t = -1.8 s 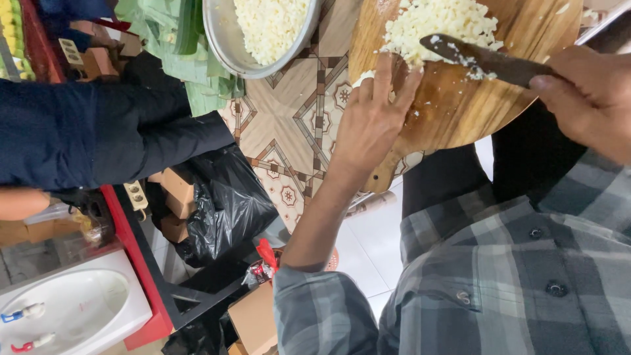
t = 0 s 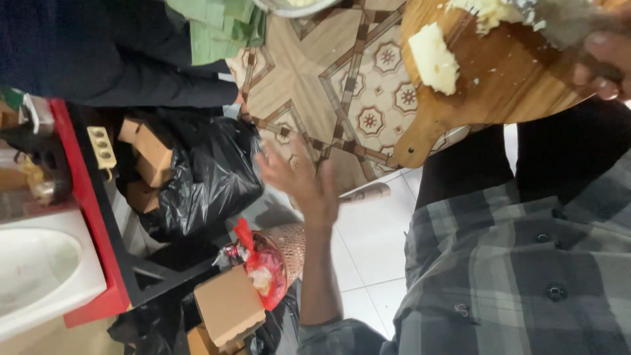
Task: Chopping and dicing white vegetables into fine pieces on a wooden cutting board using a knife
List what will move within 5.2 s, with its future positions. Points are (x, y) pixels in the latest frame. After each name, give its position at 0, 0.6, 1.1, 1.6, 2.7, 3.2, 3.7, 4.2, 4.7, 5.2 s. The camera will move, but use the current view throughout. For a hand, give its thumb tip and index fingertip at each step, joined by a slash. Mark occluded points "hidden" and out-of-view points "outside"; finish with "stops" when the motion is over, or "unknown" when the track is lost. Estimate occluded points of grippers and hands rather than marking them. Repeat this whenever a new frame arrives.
kitchen knife: (562, 22) (558, 34) (565, 21) (543, 17) (545, 58) (524, 69) (557, 60) (564, 51) (559, 54) (559, 63)
white vegetable chunk: (434, 59) (434, 59) (434, 59) (434, 59) (434, 59) (451, 50) (453, 40) (454, 28) stops
small white vegetable scraps: hidden hidden hidden hidden hidden hidden hidden (469, 33) (461, 43) (484, 53)
left hand: (326, 160)/(292, 137) (523, 46)/outside outside (544, 51)/outside (453, 67)/(468, 3) (463, 72)/(448, 29) (462, 38)/(461, 40) (459, 44)/(456, 38) (456, 51)/(460, 42) (464, 77)/(472, 62)
right hand: (592, 34)/(573, 54) (590, 55)/(590, 71) (603, 79)/(593, 60) (587, 54)/(614, 33) (578, 104)/(571, 71) (566, 99)/(569, 107) (601, 95)/(597, 110) (607, 92)/(599, 88) (601, 94)/(601, 94) (608, 101)/(600, 123)

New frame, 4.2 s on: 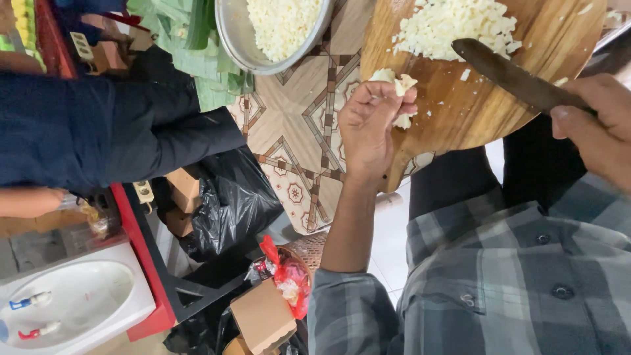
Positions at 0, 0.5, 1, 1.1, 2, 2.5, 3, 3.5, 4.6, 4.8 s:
kitchen knife: (513, 77) (511, 78) (504, 93) (509, 99) (501, 101) (501, 101) (516, 81) (513, 67) (480, 86) (447, 91)
white vegetable chunk: (390, 93) (390, 93) (390, 93) (390, 93) (390, 93) (390, 93) (390, 93) (390, 93) (423, 84) (430, 80)
small white vegetable scraps: (405, 84) (397, 96) (439, 86) (443, 86) hidden hidden hidden hidden hidden hidden
left hand: (398, 94)/(395, 90) (393, 104)/(397, 94) (424, 108)/(429, 95) (430, 109)/(431, 97) (435, 101)/(430, 101) (440, 95)/(435, 77) (397, 123)/(397, 130) (292, 213)/(273, 209) (424, 97)/(409, 69) (428, 93)/(408, 67)
right hand: (558, 114)/(553, 108) (555, 114)/(558, 112) (555, 125)/(552, 145) (556, 127)/(556, 144) (544, 128)/(547, 145) (547, 130)/(549, 145) (564, 109)/(578, 138) (288, 247)/(275, 252) (528, 137)/(537, 128) (498, 142)/(497, 120)

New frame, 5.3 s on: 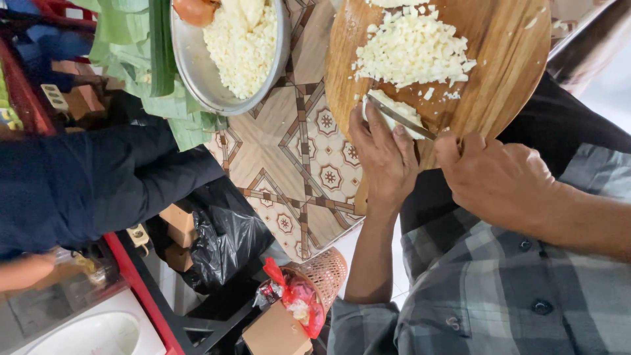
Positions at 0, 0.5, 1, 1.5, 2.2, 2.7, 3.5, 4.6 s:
kitchen knife: (406, 120) (405, 121) (404, 115) (428, 113) (411, 118) (426, 119) (407, 120) (407, 122)
white vegetable chunk: (396, 113) (396, 115) (392, 116) (394, 122) (396, 123) (391, 126) (391, 128) (386, 130)
left hand: (396, 126)/(370, 102) (397, 127)/(369, 104) (396, 126)/(365, 101) (386, 130)/(368, 103) (395, 129)/(369, 106) (384, 130)/(370, 104) stops
right hand: (464, 155)/(461, 147) (463, 155)/(460, 139) (453, 152)/(455, 141) (486, 158)/(483, 138) (458, 158)/(461, 148) (490, 168)/(482, 140) (458, 162)/(459, 149) (456, 166)/(459, 150)

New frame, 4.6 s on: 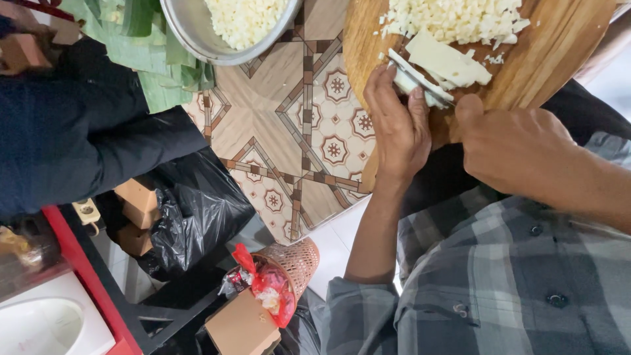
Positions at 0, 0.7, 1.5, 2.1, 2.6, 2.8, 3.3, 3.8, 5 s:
kitchen knife: (429, 89) (429, 88) (428, 94) (426, 87) (426, 95) (442, 101) (445, 82) (458, 96) (428, 104)
white vegetable chunk: (417, 88) (417, 87) (407, 87) (408, 90) (408, 93) (396, 87) (392, 102) hidden (401, 110)
left hand: (414, 90)/(391, 68) (405, 92)/(390, 65) (403, 92)/(386, 71) (405, 94)/(385, 71) (403, 95)/(386, 73) (399, 96)/(382, 72) (373, 113)/(370, 85) (422, 98)/(423, 83) (395, 116)/(389, 98)
right hand: (477, 140)/(481, 124) (484, 146)/(483, 128) (472, 141)/(480, 129) (477, 138)/(481, 127) (477, 143)/(479, 130) (493, 151)/(495, 127) (491, 117)/(506, 107) (486, 124)/(504, 112) (491, 157)/(451, 105)

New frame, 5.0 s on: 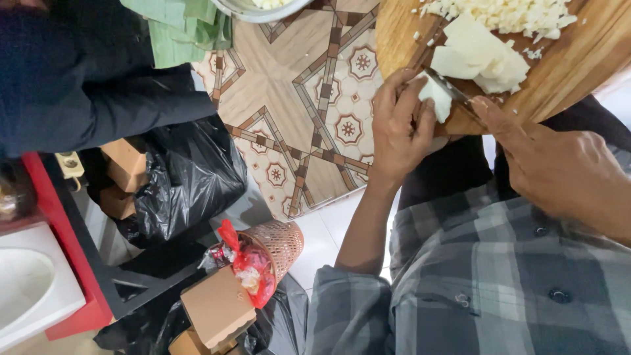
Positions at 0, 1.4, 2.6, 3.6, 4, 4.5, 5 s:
kitchen knife: (457, 96) (446, 97) (445, 101) (443, 100) (448, 92) (449, 113) (472, 126)
left hand: (426, 100)/(424, 80) (426, 100)/(418, 82) (425, 101)/(413, 82) (424, 102)/(412, 85) (427, 100)/(414, 87) (410, 122)/(436, 97) (421, 114)/(443, 79)
right hand: (513, 157)/(482, 99) (509, 166)/(475, 109) (499, 162)/(472, 107) (504, 158)/(467, 108) (502, 150)/(476, 93) (506, 140)/(472, 115) (542, 153)/(523, 116)

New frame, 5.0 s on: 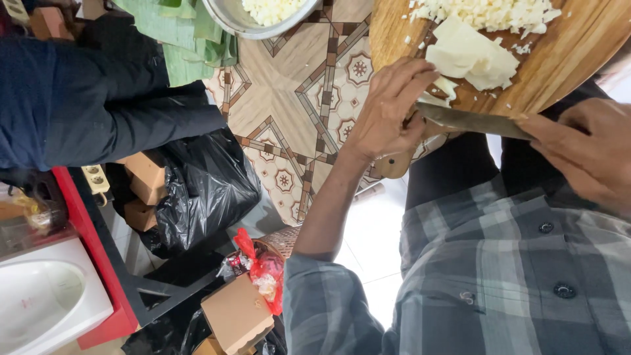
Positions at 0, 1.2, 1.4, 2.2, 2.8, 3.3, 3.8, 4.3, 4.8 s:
kitchen knife: (469, 120) (499, 98) (471, 106) (467, 103) (449, 101) (454, 98) (443, 102) (460, 123) (471, 126)
white vegetable chunk: (437, 95) (432, 102) (432, 102) (428, 102) (428, 104) (428, 107) (427, 104) (428, 104) (436, 104)
left hand: (419, 113)/(436, 77) (417, 114)/(433, 74) (420, 116)/(426, 96) (429, 126)/(424, 101) (428, 130)/(422, 101) (410, 122)/(416, 101) (416, 118)/(423, 88) (415, 123)/(428, 83) (418, 117)/(421, 93)
right hand: (541, 143)/(518, 108) (556, 139)/(537, 93) (539, 151)/(506, 107) (537, 147)/(498, 99) (523, 130)/(472, 100) (504, 123)/(473, 85) (507, 126)/(462, 105) (547, 153)/(504, 125) (549, 154)/(520, 122)

